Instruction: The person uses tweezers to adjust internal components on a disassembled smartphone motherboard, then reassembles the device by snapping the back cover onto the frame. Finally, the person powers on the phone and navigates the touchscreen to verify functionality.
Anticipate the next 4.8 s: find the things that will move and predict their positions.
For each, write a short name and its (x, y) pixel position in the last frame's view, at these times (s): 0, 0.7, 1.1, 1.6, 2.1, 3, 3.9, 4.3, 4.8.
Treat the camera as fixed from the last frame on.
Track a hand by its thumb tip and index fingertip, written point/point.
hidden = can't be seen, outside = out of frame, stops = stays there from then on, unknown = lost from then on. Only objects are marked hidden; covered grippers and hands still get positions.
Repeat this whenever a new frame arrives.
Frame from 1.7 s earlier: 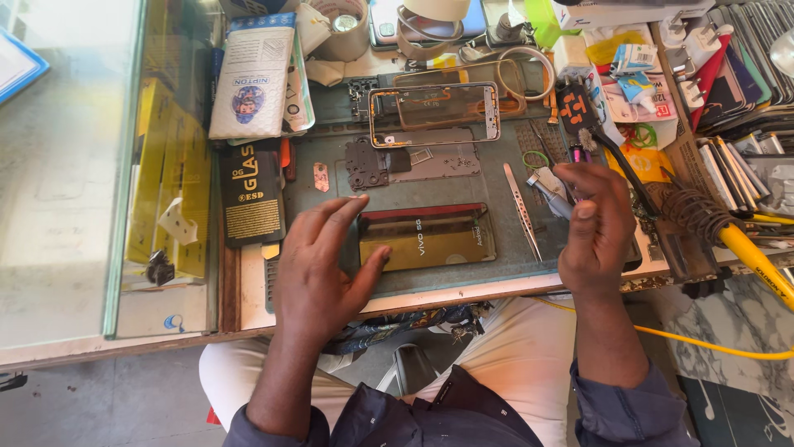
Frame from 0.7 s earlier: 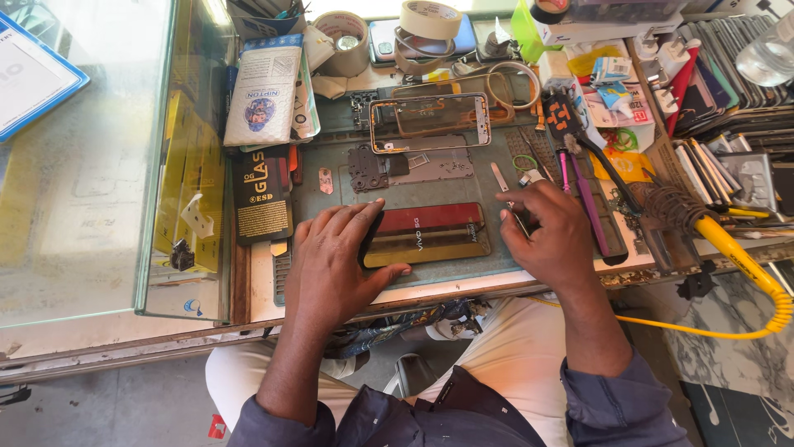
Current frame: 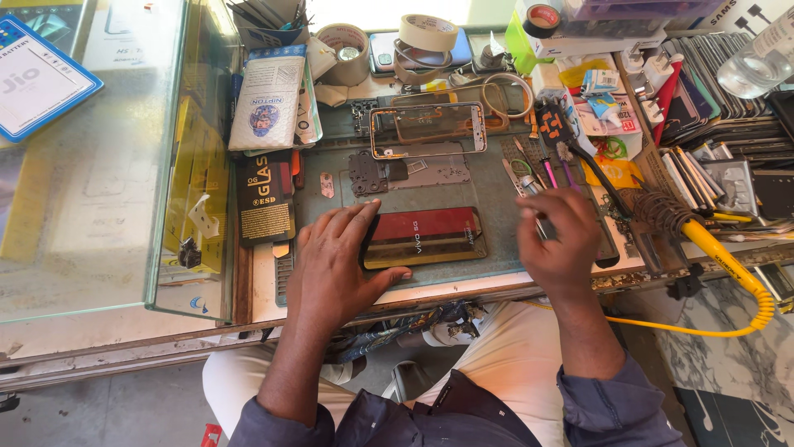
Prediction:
left hand: (407, 276)/(371, 199) (404, 266)/(372, 201) (404, 267)/(371, 202) (404, 268)/(371, 205) (403, 268)/(371, 204) (396, 256)/(365, 198) stops
right hand: (530, 208)/(523, 203) (521, 207)/(523, 200) (510, 210)/(513, 205) (507, 212)/(510, 204) (507, 213)/(508, 203) (506, 212)/(508, 202) (507, 211)/(509, 201) stops

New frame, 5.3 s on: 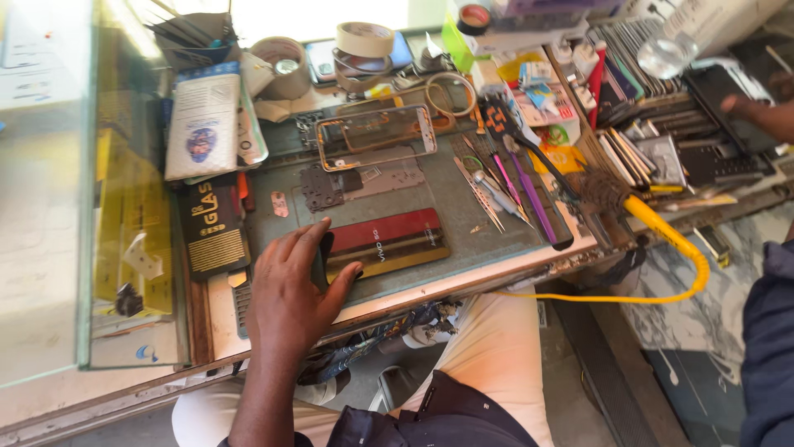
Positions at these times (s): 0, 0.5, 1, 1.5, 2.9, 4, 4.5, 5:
black smartphone in a case: (729, 106) (730, 87) (772, 75) (788, 76) (662, 104) stops
silver tweezers: (478, 192) (478, 192) (478, 192) (478, 192) (478, 192) (457, 190) (459, 178) (459, 178)
right hand: (686, 88)/(726, 90) (681, 114)/(715, 92) (735, 129)/outside (747, 125)/outside unknown

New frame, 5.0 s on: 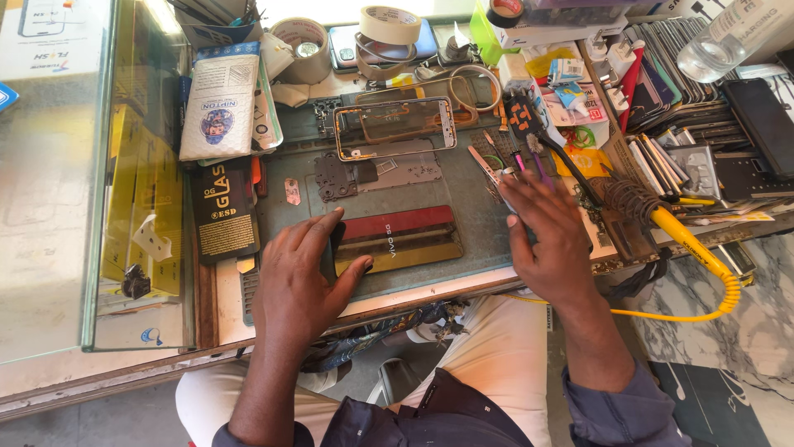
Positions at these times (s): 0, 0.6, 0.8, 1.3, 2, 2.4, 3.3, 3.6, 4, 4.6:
left hand: (366, 261)/(337, 209) (368, 256)/(334, 206) (368, 255)/(336, 207) (365, 257)/(335, 208) (368, 259)/(331, 205) (378, 275)/(338, 205) (363, 272)/(336, 202) (340, 255)/(334, 203) (367, 279)/(333, 200) (369, 285)/(337, 200)
right hand: (513, 217)/(502, 183) (473, 198)/(458, 189) (469, 199)/(456, 191) (464, 199)/(452, 193) (457, 201)/(447, 194) (436, 224)/(432, 203) (428, 248)/(430, 196) (440, 226)/(433, 200) (441, 225)/(434, 200) (431, 244)/(431, 196)

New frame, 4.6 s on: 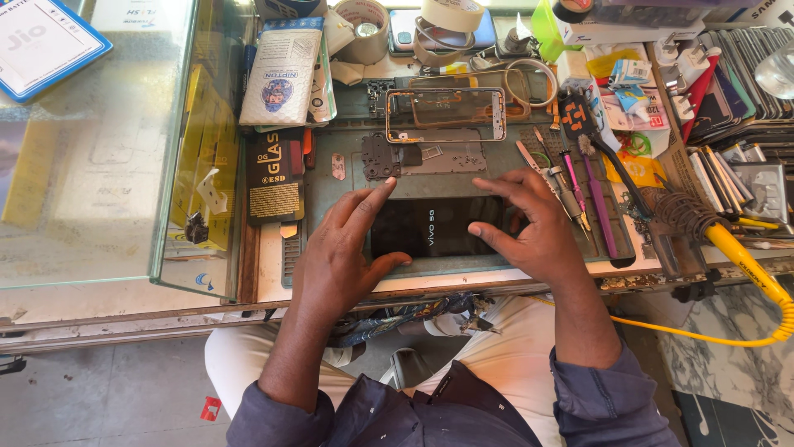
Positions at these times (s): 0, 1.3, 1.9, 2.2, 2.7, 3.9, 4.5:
vivo smartphone without back cover: (437, 226) (440, 241) (442, 202) (428, 195) (421, 193) (451, 234) (455, 245)
left hand: (407, 264)/(388, 176) (402, 257)/(402, 203) (433, 205)/(428, 170) (443, 197)/(452, 173) (428, 193)/(434, 167) (465, 239)/(478, 215) (467, 253)/(479, 227)
right hand: (472, 232)/(478, 183) (478, 255)/(481, 225) (483, 237)/(487, 213) (485, 226)/(486, 205) (636, 150)/(636, 141) (484, 195)/(481, 186) (552, 171)/(504, 130)

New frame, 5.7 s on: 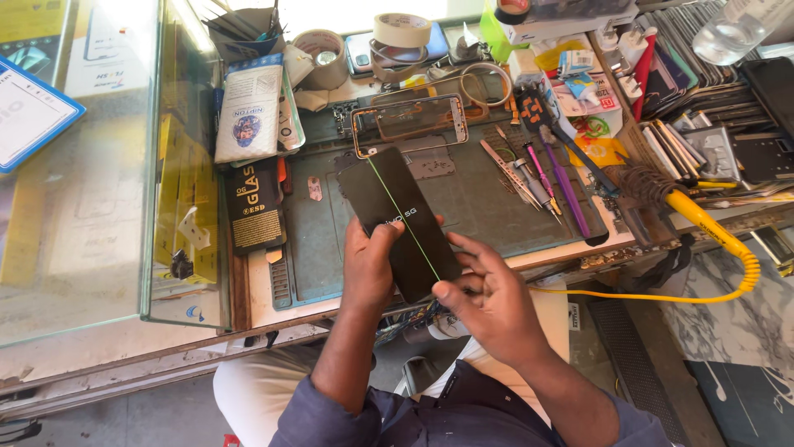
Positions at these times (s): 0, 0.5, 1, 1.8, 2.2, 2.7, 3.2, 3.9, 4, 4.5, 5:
vivo smartphone without back cover: (401, 221) (407, 216) (460, 209) (451, 233) (455, 201) (406, 203) (417, 185) (437, 174) stops
green rubber band: (404, 220) (412, 211) (450, 210) (443, 234) (451, 201) (408, 202) (421, 182) (442, 173) stops
left hand: (399, 222)/(413, 203) (397, 214)/(408, 199) (435, 225)/(429, 209) (426, 241)/(428, 233) (377, 220)/(383, 195) (329, 192)/(364, 186) (366, 165)/(387, 162) (377, 140)/(410, 132) (381, 147)/(409, 130) (363, 147)/(408, 130) (358, 170)/(402, 139)
right hand: (440, 289)/(453, 235) (411, 289)/(448, 210) (527, 252)/(447, 246) (514, 271)/(423, 267) (481, 272)/(458, 220) (423, 252)/(445, 186) (410, 243)/(453, 187) (470, 183)/(476, 168) (475, 177)/(480, 160) (458, 204)/(459, 178) (467, 192)/(475, 157)

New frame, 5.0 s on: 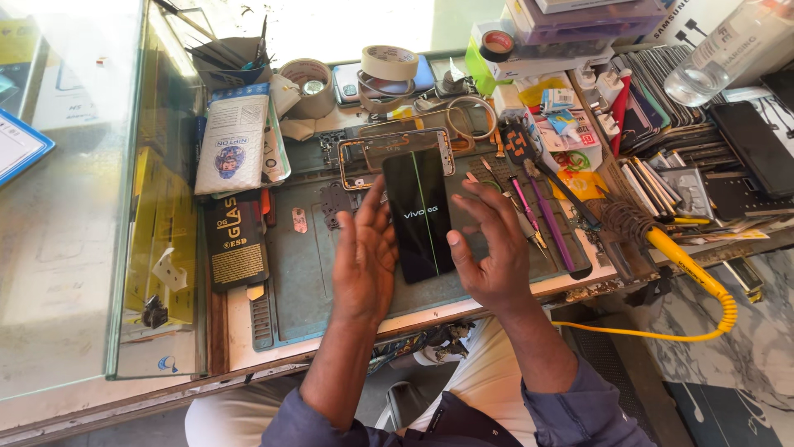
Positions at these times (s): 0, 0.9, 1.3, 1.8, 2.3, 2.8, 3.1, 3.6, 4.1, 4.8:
left hand: (340, 212)/(386, 176) (384, 224)/(412, 205) (350, 216)/(415, 216) (387, 237)/(410, 224) (388, 235)/(408, 219) (391, 246)/(411, 215) (387, 243)/(408, 213) (388, 245)/(408, 215) (391, 243)/(409, 216) (427, 260)/(417, 225)
right hand: (452, 231)/(459, 197) (439, 241)/(460, 187) (437, 244)/(459, 187) (436, 243)/(460, 187) (441, 236)/(449, 215) (445, 231)/(450, 215) (450, 228)/(451, 215) (466, 240)/(447, 229) (453, 251)/(433, 241) (429, 262)/(433, 248)

